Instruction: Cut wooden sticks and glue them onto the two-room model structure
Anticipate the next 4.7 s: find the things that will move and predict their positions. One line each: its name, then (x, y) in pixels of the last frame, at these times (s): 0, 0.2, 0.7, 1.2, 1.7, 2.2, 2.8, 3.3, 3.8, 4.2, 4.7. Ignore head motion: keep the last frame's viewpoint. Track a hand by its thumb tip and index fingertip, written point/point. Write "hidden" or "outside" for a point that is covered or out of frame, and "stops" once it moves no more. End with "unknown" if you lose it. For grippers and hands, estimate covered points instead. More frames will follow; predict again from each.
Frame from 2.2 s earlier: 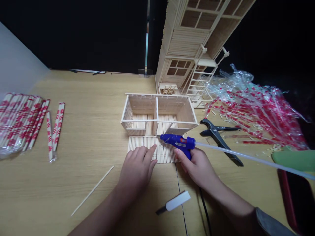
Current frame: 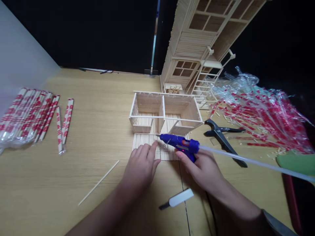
blue hot glue gun: hidden (174, 142) (172, 142) (172, 141) (174, 141) (175, 141) (178, 142) (181, 143) (204, 161) (227, 179) (233, 185)
left hand: (157, 159)/(157, 144) (155, 161)/(155, 146) (155, 161)/(155, 146) (155, 161)/(155, 146) (156, 162)/(154, 146) (156, 162)/(154, 146) (156, 161)/(154, 147) (156, 161)/(154, 146) (155, 156)/(156, 145) (153, 141)/(152, 127) (156, 138)/(153, 132)

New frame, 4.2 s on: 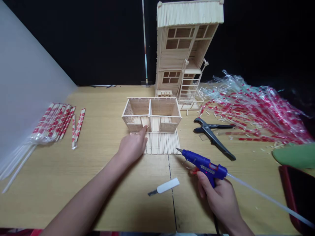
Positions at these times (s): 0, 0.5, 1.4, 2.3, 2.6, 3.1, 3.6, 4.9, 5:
blue hot glue gun: (206, 166) (213, 173) stops
left hand: (144, 137)/(145, 127) (147, 135)/(146, 130) (146, 135)/(147, 131) (145, 135)/(148, 131) (147, 135)/(147, 132) (155, 135)/(154, 129) (156, 135)/(154, 129) (153, 139)/(154, 131) (144, 140)/(145, 138)
right hand: (198, 170)/(194, 174) (205, 179)/(202, 188) (204, 182)/(208, 199) (204, 180)/(204, 191) (204, 180)/(199, 180) (206, 181)/(199, 175) (205, 182)/(199, 175) stops

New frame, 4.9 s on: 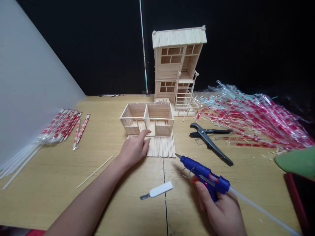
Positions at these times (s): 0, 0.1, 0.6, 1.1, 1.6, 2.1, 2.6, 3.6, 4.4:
blue hot glue gun: (207, 177) (208, 177) (199, 168) (180, 169) stops
smartphone in a red case: (303, 202) (303, 202) (303, 202) (303, 202) outside outside outside stops
left hand: (148, 140)/(150, 134) (139, 140)/(140, 139) (137, 188)/(138, 195) (133, 191)/(135, 194) (139, 189)/(139, 191) (135, 184)/(134, 184) (120, 204)/(118, 201) (123, 199)/(123, 202) (139, 140)/(141, 133)
right hand: (197, 183)/(194, 178) (198, 182)/(193, 179) (192, 176)/(188, 183) (180, 177)/(184, 182) (274, 198)/(311, 195) outside (265, 213)/(253, 202) (232, 205)/(228, 195) (155, 140)/(155, 136)

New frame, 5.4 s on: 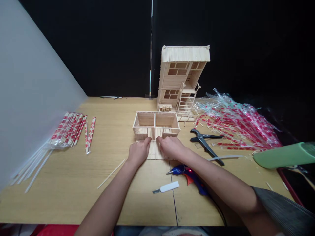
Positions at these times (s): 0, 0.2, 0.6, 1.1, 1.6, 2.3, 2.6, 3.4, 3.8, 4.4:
blue hot glue gun: (184, 172) (184, 172) (184, 172) (187, 169) (187, 148) (171, 143) (172, 143) (174, 144) (173, 146) (162, 144)
right hand: (163, 144)/(160, 141) (163, 144)/(159, 141) (167, 148)/(163, 144) (198, 182)/(202, 182) (188, 161)/(183, 161) (171, 152)/(170, 149) (172, 152)/(172, 150) (174, 152)/(174, 149) (174, 155)/(173, 153) (162, 152)/(161, 148)

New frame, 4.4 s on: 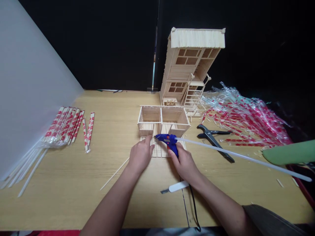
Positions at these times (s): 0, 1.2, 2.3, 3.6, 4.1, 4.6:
blue hot glue gun: (169, 140) (169, 141) (171, 141) (202, 148) (226, 161) (238, 162)
left hand: (152, 145)/(151, 138) (151, 145)/(149, 139) (151, 145)/(149, 143) (151, 145)/(148, 146) (153, 145)/(151, 152) (185, 173)/(186, 183)
right hand: (170, 150)/(168, 145) (170, 150)/(168, 145) (172, 150)/(171, 145) (199, 160)/(197, 156) (220, 172)/(218, 172) (232, 170)/(229, 176)

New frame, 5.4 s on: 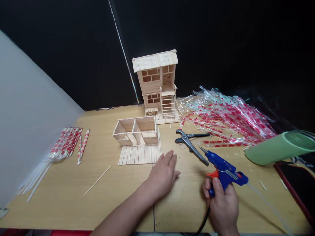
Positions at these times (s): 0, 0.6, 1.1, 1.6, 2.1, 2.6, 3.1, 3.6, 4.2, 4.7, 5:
blue hot glue gun: (225, 170) (223, 172) (217, 174) (206, 167) (171, 164) (176, 179) (205, 162) stops
left hand: (179, 170)/(176, 154) (191, 173)/(177, 153) (167, 202)/(162, 199) (125, 180)/(133, 184) (134, 176)/(153, 176) (140, 178)/(158, 182) (143, 188)/(143, 198) (139, 163)/(142, 163) (142, 146)/(143, 146) (141, 146)/(142, 145) (133, 149)/(133, 149)
right hand: (213, 176)/(212, 184) (210, 179)/(213, 187) (203, 179)/(208, 184) (196, 175)/(199, 183) (155, 179)/(158, 171) (161, 179)/(166, 179) (187, 167)/(192, 170) (192, 166)/(197, 174) (194, 165)/(195, 171) stops

